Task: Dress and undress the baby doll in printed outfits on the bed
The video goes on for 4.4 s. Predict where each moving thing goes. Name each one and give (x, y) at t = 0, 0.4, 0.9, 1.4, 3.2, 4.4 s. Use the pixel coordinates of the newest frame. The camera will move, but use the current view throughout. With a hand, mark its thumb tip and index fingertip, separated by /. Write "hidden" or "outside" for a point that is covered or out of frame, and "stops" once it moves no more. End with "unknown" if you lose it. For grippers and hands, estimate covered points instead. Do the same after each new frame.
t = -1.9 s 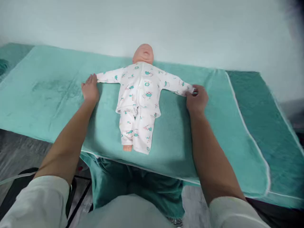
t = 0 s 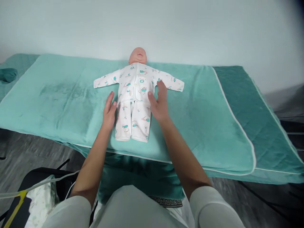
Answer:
cream baby outfit with green and beige print: (42, 201) (42, 201) (42, 201) (42, 201) (102, 108) (184, 108)
left hand: (116, 105)/(116, 97) (119, 101)/(122, 99) (129, 107)/(123, 95) (125, 103)/(121, 94) unknown
right hand: (148, 96)/(155, 86) (147, 97)/(148, 90) (148, 97)/(148, 100) (148, 98)/(146, 96) (103, 132)/(110, 93) (144, 62)/(141, 60)

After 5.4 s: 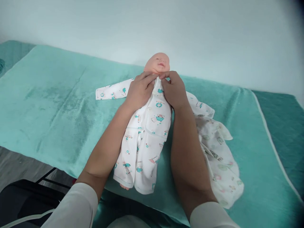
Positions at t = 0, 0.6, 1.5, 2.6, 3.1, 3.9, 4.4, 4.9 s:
left hand: (157, 80)/(161, 78) (153, 81)/(161, 76) (157, 80)/(162, 80) (157, 94)/(154, 94) (156, 92)/(153, 92) (158, 93)/(156, 96) (158, 93)/(157, 91) (154, 110)/(152, 107)
right hand: (162, 78)/(159, 78) (162, 78)/(159, 75) (164, 75)/(163, 74) (157, 96)/(158, 93) (157, 91)/(157, 92) (161, 90)/(160, 90) (161, 91)/(158, 91) (156, 106)/(158, 105)

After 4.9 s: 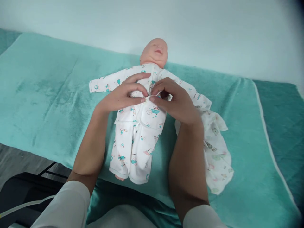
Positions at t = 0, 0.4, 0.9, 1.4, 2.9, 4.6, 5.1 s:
white baby shirt with teal print: (146, 95) (146, 95) (145, 95) (146, 95) (148, 98) (168, 95) (170, 94)
left hand: (148, 101)/(146, 98) (149, 105)/(141, 101) (148, 103)/(140, 102) (150, 100)/(140, 101) (137, 82)/(131, 85) (128, 80)/(131, 74) (120, 80)/(120, 70)
right hand: (150, 98)/(152, 97) (149, 104)/(148, 99) (148, 104)/(147, 98) (147, 102)/(146, 97) (157, 88)/(156, 72) unknown

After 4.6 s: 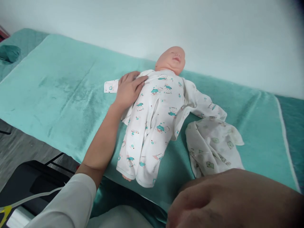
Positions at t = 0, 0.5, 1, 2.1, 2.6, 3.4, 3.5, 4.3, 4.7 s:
baby doll: (157, 104) (157, 104) (157, 104) (157, 104) (157, 104) (161, 109) (164, 110) (160, 110) (158, 108)
white baby shirt with teal print: (183, 101) (185, 101) (189, 98) (191, 113) (187, 112) (132, 102) (131, 102) (130, 102) (195, 118)
left hand: (144, 83)/(146, 77) (134, 82)/(136, 73) (139, 83)/(142, 74) (138, 84)/(142, 74) (127, 79)/(131, 72) (124, 83)/(129, 71) (123, 84)/(129, 71) (123, 85)/(123, 73) unknown

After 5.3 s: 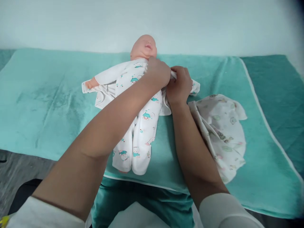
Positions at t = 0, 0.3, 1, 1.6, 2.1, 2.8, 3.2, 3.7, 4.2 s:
baby doll: (136, 92) (129, 91) (123, 93) (131, 93) (127, 93) stops
white baby shirt with teal print: (165, 96) (162, 93) (161, 94) stops
white baby pants with teal print: (137, 117) (137, 117) (137, 117) (137, 117) (128, 122) (129, 128) (132, 124) (132, 137) (129, 140)
left hand: (160, 80)/(163, 76) (153, 82)/(157, 77) (137, 67)/(144, 63) (141, 69)/(143, 66) (131, 78)/(123, 80) (116, 114)/(111, 103) (115, 107)/(110, 107) (116, 128)/(108, 130) (124, 163)/(118, 137)
right hand: (175, 80)/(169, 70) (177, 82)/(171, 72) (184, 80)/(188, 66) (177, 72)/(176, 65) unknown

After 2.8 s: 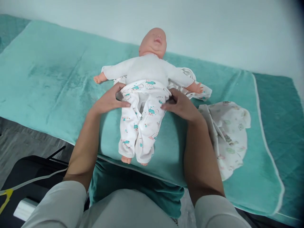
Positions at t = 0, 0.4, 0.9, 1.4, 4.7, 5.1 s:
baby doll: (146, 85) (146, 85) (146, 85) (146, 85) (120, 65) (88, 62)
white baby pants with teal print: (142, 118) (144, 116) (142, 128) (140, 132) (110, 145) (110, 145)
left hand: (133, 103)/(127, 91) (132, 96)/(126, 95) (130, 116)/(121, 117) (132, 150)/(131, 125) (103, 58)/(111, 71) (68, 65)/(72, 71)
right hand: (159, 105)/(165, 101) (166, 104)/(169, 105) (155, 121)/(162, 124) (140, 150)/(151, 135) (119, 31)/(123, 32) (94, 38)/(100, 37)

